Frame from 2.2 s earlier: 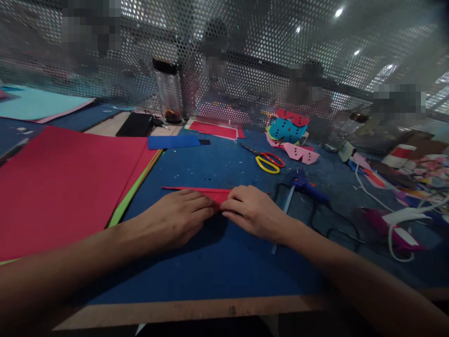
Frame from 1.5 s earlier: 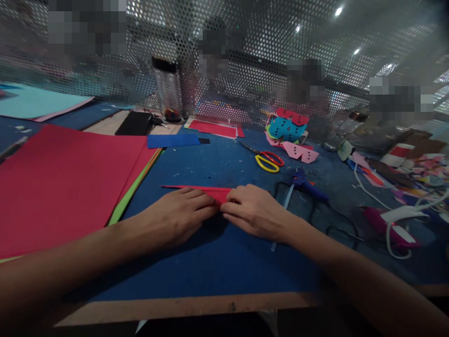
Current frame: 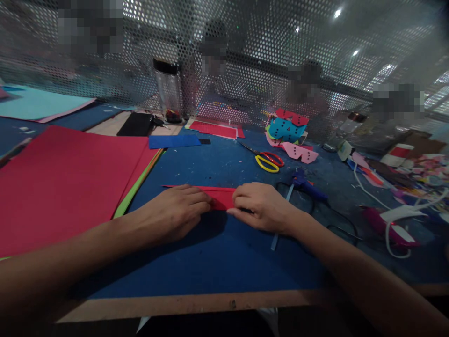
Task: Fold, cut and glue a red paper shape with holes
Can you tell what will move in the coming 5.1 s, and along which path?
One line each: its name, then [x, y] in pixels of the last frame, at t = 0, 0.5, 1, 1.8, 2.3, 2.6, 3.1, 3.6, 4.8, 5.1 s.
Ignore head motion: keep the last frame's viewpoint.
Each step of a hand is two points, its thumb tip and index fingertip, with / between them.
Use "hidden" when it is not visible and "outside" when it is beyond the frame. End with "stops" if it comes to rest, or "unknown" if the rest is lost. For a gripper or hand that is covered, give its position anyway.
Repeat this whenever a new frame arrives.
left hand: [203, 212]/[212, 214] [210, 205]/[208, 210] [216, 202]/[210, 203] [204, 203]/[211, 200] [200, 204]/[208, 202] [197, 204]/[208, 202] [215, 202]/[211, 202] [213, 202]/[212, 201] [209, 186]/[212, 184] [209, 188]/[212, 189]
right hand: [230, 214]/[238, 214] [229, 206]/[233, 206] [228, 206]/[233, 205] [239, 207]/[232, 204] [245, 208]/[233, 204] [235, 206]/[233, 204] [230, 206]/[232, 204] [235, 207]/[232, 204] [245, 183]/[240, 182] [238, 191]/[239, 190]

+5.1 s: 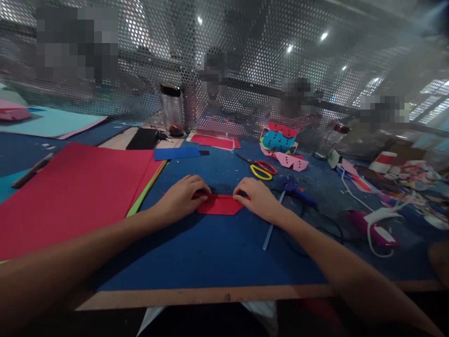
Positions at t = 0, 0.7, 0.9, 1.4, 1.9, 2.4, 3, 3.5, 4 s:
folded red paper shape: [220, 204] [220, 198] [220, 198] [220, 199] [214, 183] [206, 166] [202, 162] [197, 153] [204, 157]
scissors with red and yellow handles: [257, 166] [257, 166] [257, 166] [257, 166] [257, 166] [256, 166] [264, 165] [248, 190] [241, 196]
left hand: [207, 195]/[210, 195] [204, 191]/[206, 193] [205, 191]/[206, 192] [205, 192]/[206, 194] [196, 181]/[196, 182] [189, 167]/[189, 169] [189, 165]/[187, 167] [186, 160]/[183, 160] [192, 166]/[190, 166]
right hand: [234, 197]/[235, 196] [235, 187]/[235, 189] [236, 187]/[235, 188] [237, 186]/[235, 189] [263, 164]/[262, 165] [262, 171]/[263, 165] [259, 170]/[266, 168] [243, 200]/[246, 197] [235, 204]/[242, 203]

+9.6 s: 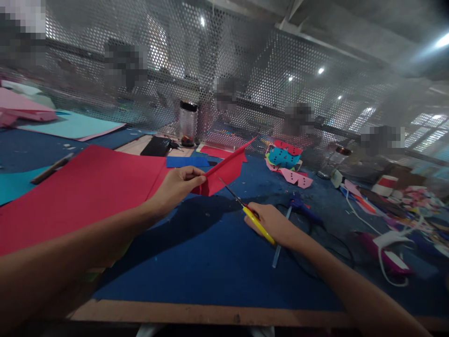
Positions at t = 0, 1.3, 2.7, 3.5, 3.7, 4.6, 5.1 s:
folded red paper shape: [223, 172] [224, 172] [223, 172] [221, 172] [217, 169] [224, 182] [230, 192]
scissors with red and yellow handles: [249, 211] [250, 211] [249, 210] [251, 210] [258, 212] [256, 180] [254, 179]
left hand: [209, 177]/[207, 178] [208, 177]/[206, 179] [208, 177]/[206, 179] [209, 176]/[205, 178] [207, 174]/[202, 176] [208, 183]/[208, 185] [214, 191]/[213, 193]
right hand: [247, 217]/[251, 221] [250, 217]/[252, 221] [250, 216]/[251, 220] [254, 221]/[250, 219] [259, 219]/[258, 219] [257, 180]/[258, 178] [255, 186]/[249, 187]

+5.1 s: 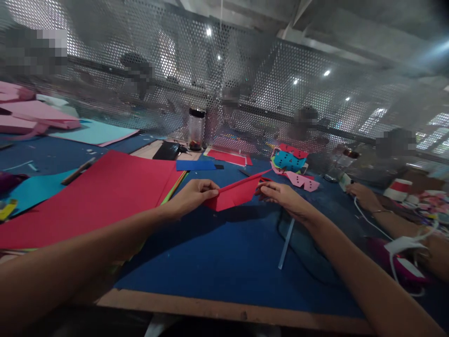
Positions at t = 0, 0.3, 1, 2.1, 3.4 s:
right hand: [261, 188]/[255, 189] [263, 183]/[258, 188] [266, 182]/[262, 186] stops

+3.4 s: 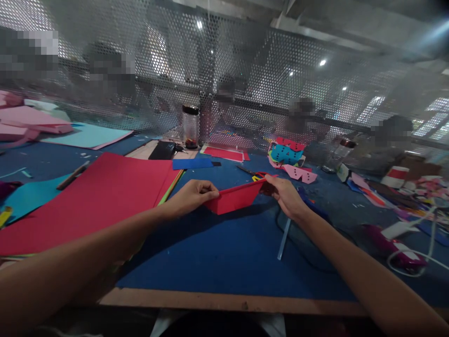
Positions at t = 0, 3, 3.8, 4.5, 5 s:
folded red paper shape: [236, 198] [229, 204] [226, 212] stops
right hand: [265, 175]/[259, 183] [259, 179]/[256, 188] [258, 182]/[255, 192] [256, 185]/[255, 191] [255, 189]/[255, 192]

